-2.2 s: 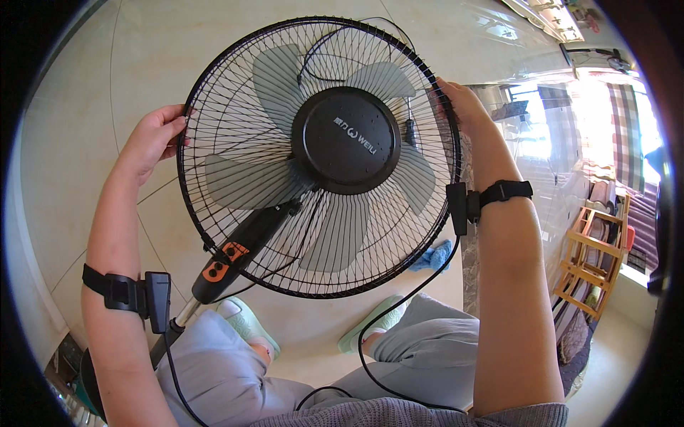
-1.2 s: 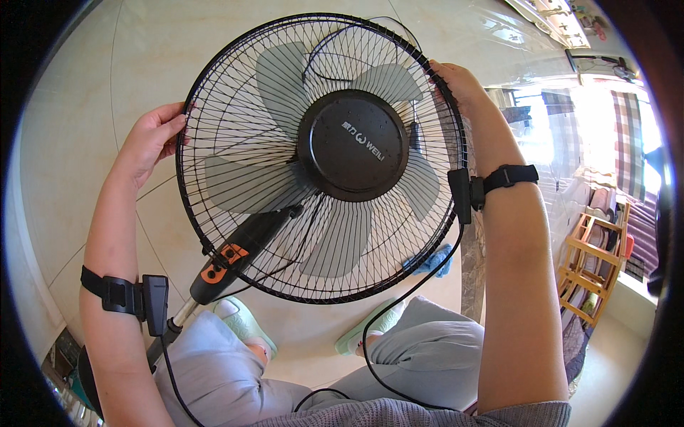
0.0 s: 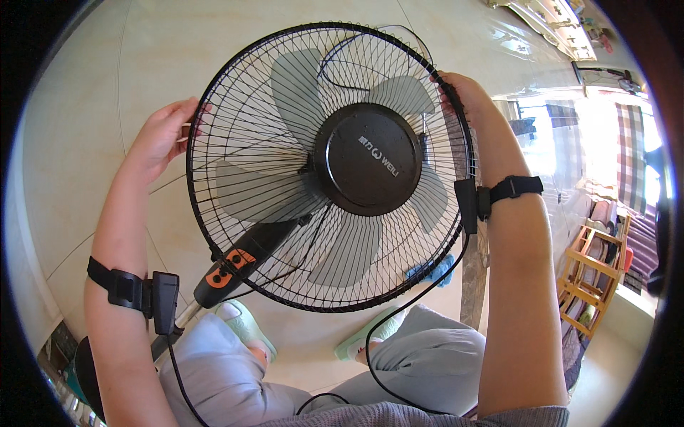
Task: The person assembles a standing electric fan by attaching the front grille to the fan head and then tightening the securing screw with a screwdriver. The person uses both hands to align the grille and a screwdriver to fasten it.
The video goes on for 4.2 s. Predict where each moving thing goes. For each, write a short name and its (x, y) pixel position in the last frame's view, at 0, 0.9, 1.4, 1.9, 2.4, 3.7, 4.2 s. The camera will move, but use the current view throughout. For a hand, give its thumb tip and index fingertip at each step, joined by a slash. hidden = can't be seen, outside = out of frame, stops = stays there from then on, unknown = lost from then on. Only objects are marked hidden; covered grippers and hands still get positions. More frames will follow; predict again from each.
left hand: (198, 101)/(209, 103) (234, 58)/(240, 64) (188, 88)/(203, 92) (186, 118)/(204, 121) (188, 114)/(208, 118) (188, 114)/(208, 117) (195, 111)/(212, 117)
right hand: (439, 73)/(431, 82) (438, 73)/(431, 82) (476, 121)/(462, 125) (478, 157)/(446, 157) (468, 157)/(453, 161) (466, 151)/(455, 155) (470, 153)/(459, 152)

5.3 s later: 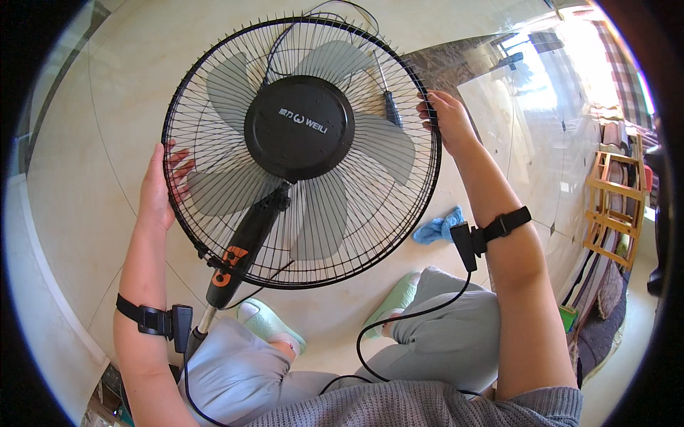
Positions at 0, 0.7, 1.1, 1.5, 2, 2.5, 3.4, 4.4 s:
left hand: (159, 142)/(177, 142) (162, 129)/(175, 123) (164, 127)/(174, 118) (161, 123)/(173, 114) (162, 123)/(171, 112) (163, 124)/(171, 113) (157, 150)/(165, 133) (159, 160)/(163, 141)
right hand: (429, 94)/(419, 97) (431, 90)/(418, 94) (431, 91)/(418, 91) (432, 92)/(419, 92) (431, 89)/(419, 89) (432, 88)/(418, 89) (439, 128)/(427, 124) (432, 141)/(421, 131)

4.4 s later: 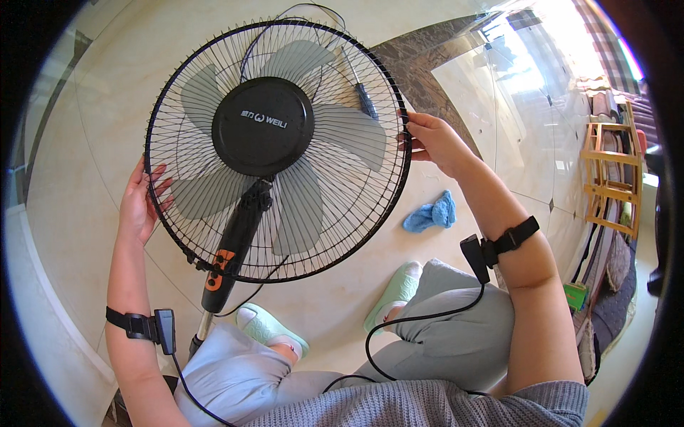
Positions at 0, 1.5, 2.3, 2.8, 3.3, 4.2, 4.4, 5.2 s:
black standing fan with wire grille: (269, 152) (265, 156) (268, 164) (265, 163) (266, 163) (262, 169) (263, 169) (271, 156)
left hand: (146, 174)/(149, 156) (142, 171)/(148, 159) (143, 170)/(149, 157) (146, 167)/(152, 156) (146, 167)/(151, 155) (145, 169)/(151, 156) (144, 167)/(152, 157) (141, 161)/(151, 150)
right hand: (408, 125)/(396, 118) (402, 178)/(389, 136) (391, 209)/(385, 179) (375, 239)/(357, 217) (366, 246)/(357, 231) (309, 274)/(310, 268) (310, 275)/(309, 268) (418, 160)/(405, 154)

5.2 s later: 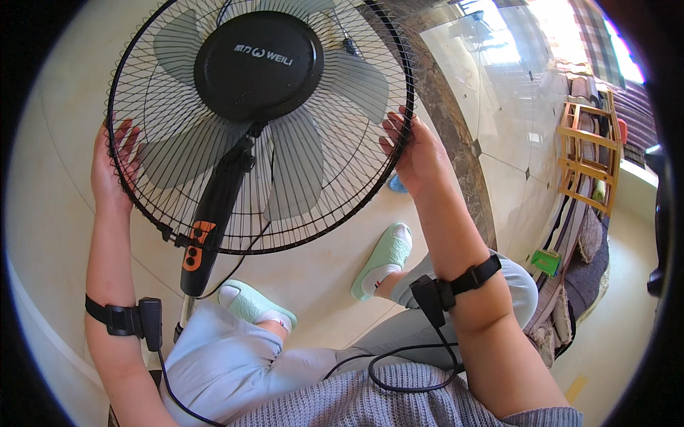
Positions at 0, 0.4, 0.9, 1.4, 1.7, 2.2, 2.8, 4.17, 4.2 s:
black standing fan with wire grille: (258, 109) (257, 110) (257, 112) (259, 112) (260, 113) (257, 108) (255, 95) (225, 88) (225, 88)
left hand: (104, 129)/(115, 117) (104, 132)/(115, 119) (106, 133)/(116, 117) (106, 131)/(116, 114) (105, 131)/(119, 113) (110, 129)/(118, 103) (100, 127)/(110, 105) (92, 168)/(106, 159) (95, 175)/(107, 169)
right hand: (416, 117)/(400, 111) (415, 119)/(402, 112) (413, 120)/(401, 112) (412, 121)/(400, 112) (412, 121)/(401, 112) (418, 120)/(407, 109) (413, 108)/(401, 93) (359, 70)/(351, 76) (361, 70)/(353, 77)

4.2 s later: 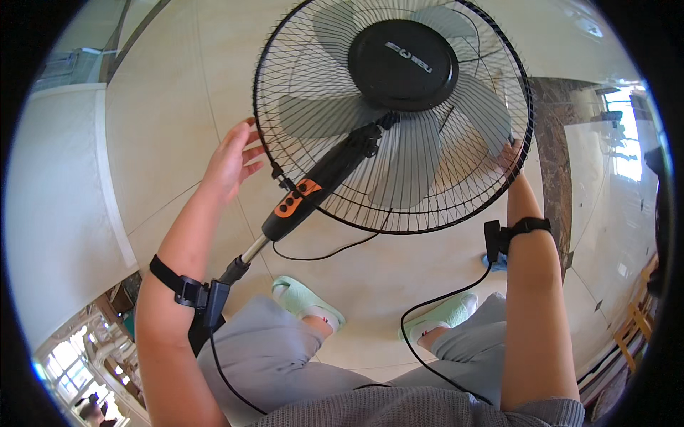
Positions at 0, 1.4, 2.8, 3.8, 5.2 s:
screwdriver with dark blue handle: hidden (539, 249) (433, 270) (298, 260) hidden
left hand: (242, 118)/(254, 117) (227, 83)/(239, 79) (211, 121)/(226, 99) (259, 175)/(277, 170) unknown
right hand: (508, 139)/(499, 143) (516, 237)/(514, 233) (429, 242)/(451, 221) (328, 288)/(342, 270) (606, 353)/(590, 353)

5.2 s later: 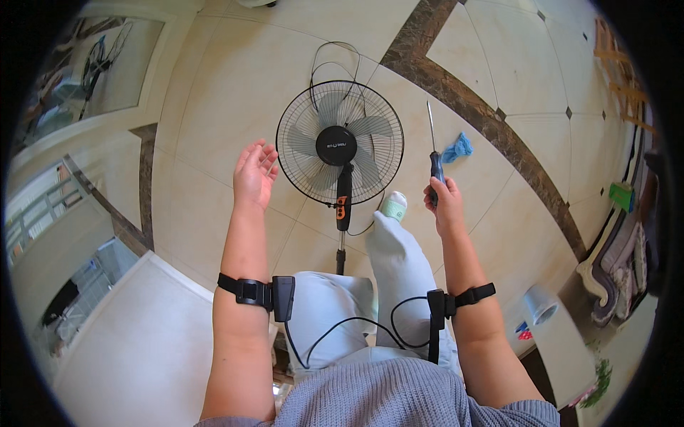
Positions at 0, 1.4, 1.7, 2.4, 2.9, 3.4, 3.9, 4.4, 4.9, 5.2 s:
black standing fan with wire grille: (339, 147) (339, 147) (339, 147) (339, 147) (340, 141) (339, 143) (340, 142) (359, 104) (356, 111) (348, 125)
screwdriver with dark blue handle: (435, 158) (296, 237) (284, 212) (298, 183) (303, 181) (303, 181) (304, 182) (299, 196) (298, 206) (298, 206)
left hand: (255, 144)/(260, 139) (284, 135)/(291, 125) (311, 147)/(329, 139) (345, 190)/(357, 195) (348, 188)/(352, 190) (348, 190)/(352, 191) (386, 143)/(403, 139) (355, 41)/(355, 41) (353, 55)/(355, 51) (350, 56)/(354, 52)
right hand: (434, 175)/(434, 177) (282, 236)/(283, 238) (268, 208)/(273, 210) (283, 176)/(291, 179) (285, 175)/(293, 177) (286, 175)/(293, 178) (287, 175)/(295, 178) (286, 193)/(291, 199) (314, 190)/(330, 194) (319, 185)/(333, 189)

